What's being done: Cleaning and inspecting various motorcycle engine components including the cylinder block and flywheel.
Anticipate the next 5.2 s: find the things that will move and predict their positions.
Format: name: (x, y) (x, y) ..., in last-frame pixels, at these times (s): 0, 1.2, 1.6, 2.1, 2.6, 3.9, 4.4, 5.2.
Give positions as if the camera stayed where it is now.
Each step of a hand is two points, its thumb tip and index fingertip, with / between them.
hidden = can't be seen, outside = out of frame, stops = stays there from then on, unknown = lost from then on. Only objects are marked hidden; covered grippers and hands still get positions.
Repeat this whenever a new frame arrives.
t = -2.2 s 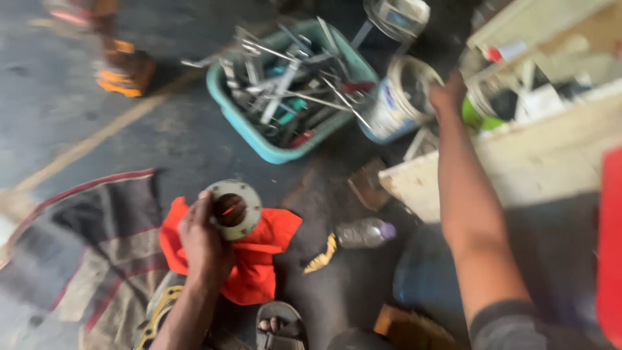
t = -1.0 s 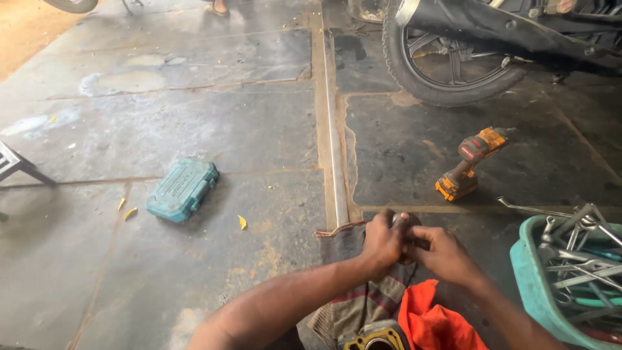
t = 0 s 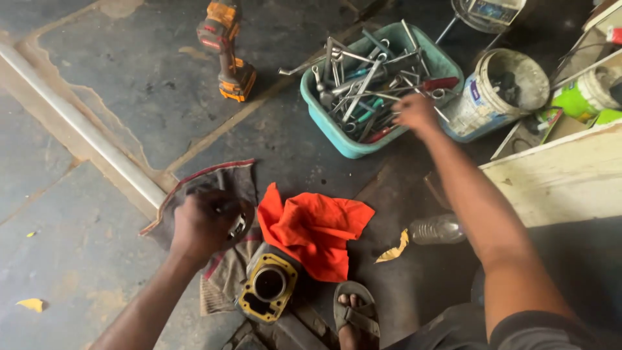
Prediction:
metal starter clutch ring: (231, 220) (220, 214) (183, 215) (160, 192) (113, 214) (143, 218) (143, 220) (146, 226)
left hand: (235, 202)/(235, 201) (207, 191)/(208, 194) (133, 169)/(137, 166) (199, 208)/(130, 150) (21, 219)/(96, 173) (115, 201)/(143, 176) (113, 200)/(144, 177) (101, 207)/(156, 183)
right hand: (395, 116)/(393, 106) (254, 212)/(207, 214) (195, 254)/(163, 220) (173, 230)/(143, 147) (145, 260)/(100, 180) (165, 259)/(159, 243) (162, 260)/(158, 241) (166, 267)/(170, 238)

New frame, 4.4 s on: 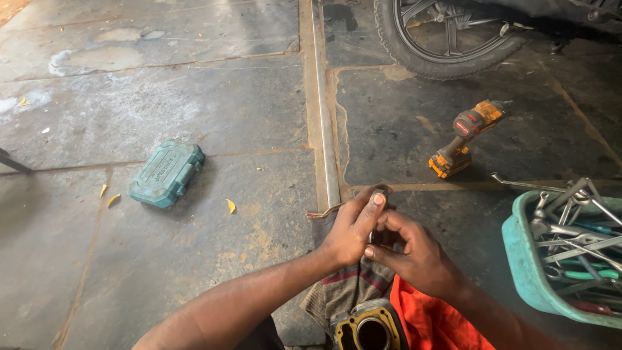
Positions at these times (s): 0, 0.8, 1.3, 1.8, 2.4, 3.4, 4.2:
metal starter clutch ring: (375, 219) (374, 224) (375, 223) (380, 222) (412, 231) (412, 234) (405, 233)
left hand: (380, 196)/(389, 192) (368, 195)/(391, 201) (371, 193)/(389, 195) (352, 185)/(391, 199) (383, 227)/(396, 213) (382, 237)/(395, 217) (390, 229)/(391, 216)
right hand: (366, 252)/(370, 238) (367, 259)/(383, 243) (367, 261)/(376, 244) (395, 220)/(400, 189) (416, 223)/(416, 197) (417, 227)/(413, 202) (408, 227)/(412, 200)

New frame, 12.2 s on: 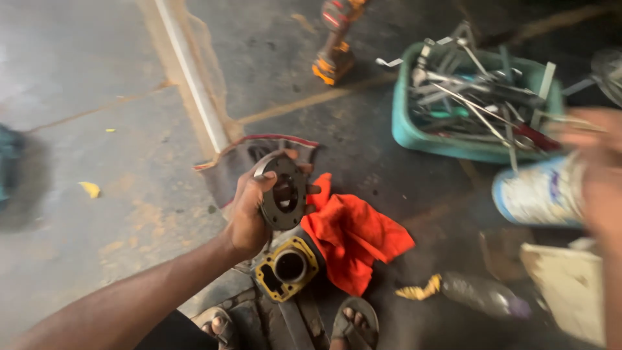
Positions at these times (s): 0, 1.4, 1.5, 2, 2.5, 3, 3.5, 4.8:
small thin scraper blade: (578, 122) (286, 156) (286, 155) (288, 156) (293, 160) (299, 161) (304, 162) (291, 163)
left hand: (269, 173)/(293, 155) (255, 150)/(302, 149) (255, 150)/(301, 148) (257, 150)/(304, 149) (258, 150)/(307, 149) (260, 153)/(301, 155) (257, 152)/(300, 152) (251, 158)/(265, 157)
right hand: (523, 146)/(510, 127) (305, 163)/(293, 146) (304, 162)/(295, 143) (299, 160)/(301, 148) (306, 170)/(314, 160) (304, 183)/(296, 158) (312, 179)/(304, 155) (302, 166)/(300, 152)

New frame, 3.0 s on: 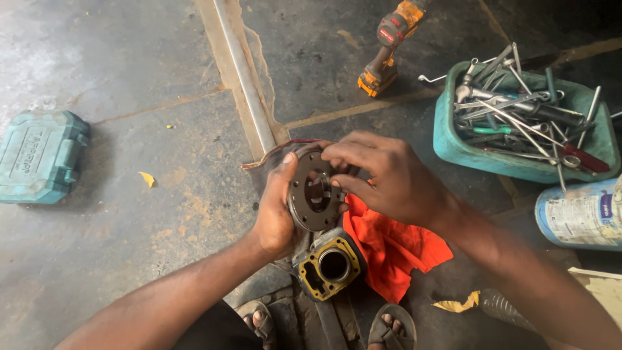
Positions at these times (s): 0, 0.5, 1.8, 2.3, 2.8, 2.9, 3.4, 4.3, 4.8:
left hand: (287, 152)/(326, 152) (287, 152)/(326, 150) (284, 159)/(295, 157) (286, 159)/(305, 155) (284, 161)/(310, 152) (285, 160)/(313, 153) (285, 157)/(314, 154) (295, 162)/(315, 158) (296, 162)/(315, 159)
right hand: (335, 182)/(326, 157) (340, 177)/(332, 153) (337, 166)/(335, 151) (336, 171)/(331, 159) (347, 175)/(330, 158) (352, 175)/(328, 160) (351, 173)/(328, 160) (336, 170)/(335, 149) (334, 165)/(342, 155)

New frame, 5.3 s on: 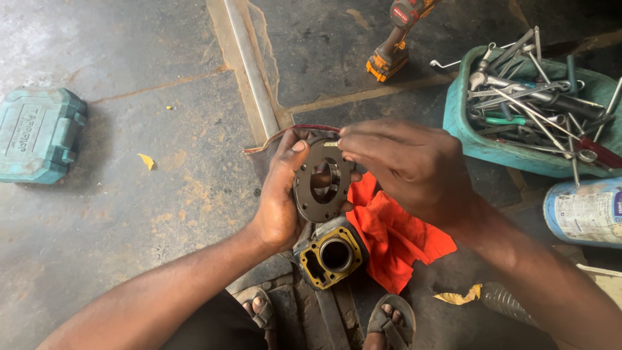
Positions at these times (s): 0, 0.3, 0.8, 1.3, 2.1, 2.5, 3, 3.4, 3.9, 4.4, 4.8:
metal starter clutch ring: (323, 181) (325, 181) (327, 184) (326, 182) (325, 183) (323, 181) (321, 179) (306, 165) (314, 165) (329, 163) (329, 163)
small thin scraper blade: (331, 144) (336, 143) (338, 144) (339, 145) (343, 144) (334, 145) (353, 135) (331, 153) (341, 141) (350, 131) (343, 134)
left hand: (301, 141)/(322, 139) (304, 140)/(326, 140) (302, 143)/(333, 139) (304, 143)/(329, 139) (301, 142)/(324, 142) (301, 141)/(325, 139) (302, 142)/(325, 132) (296, 123)/(277, 135) (309, 138)/(307, 153) (330, 168)/(319, 156) (328, 165)/(317, 156)
right hand: (352, 156)/(346, 141) (362, 151)/(343, 142) (369, 147)/(354, 139) (357, 153)/(352, 139) (356, 150)/(358, 135) (346, 145)/(354, 137) (364, 132)/(364, 118) (341, 148)/(337, 143) (342, 140)/(343, 138) (356, 132)/(356, 122) (348, 138)/(349, 126)

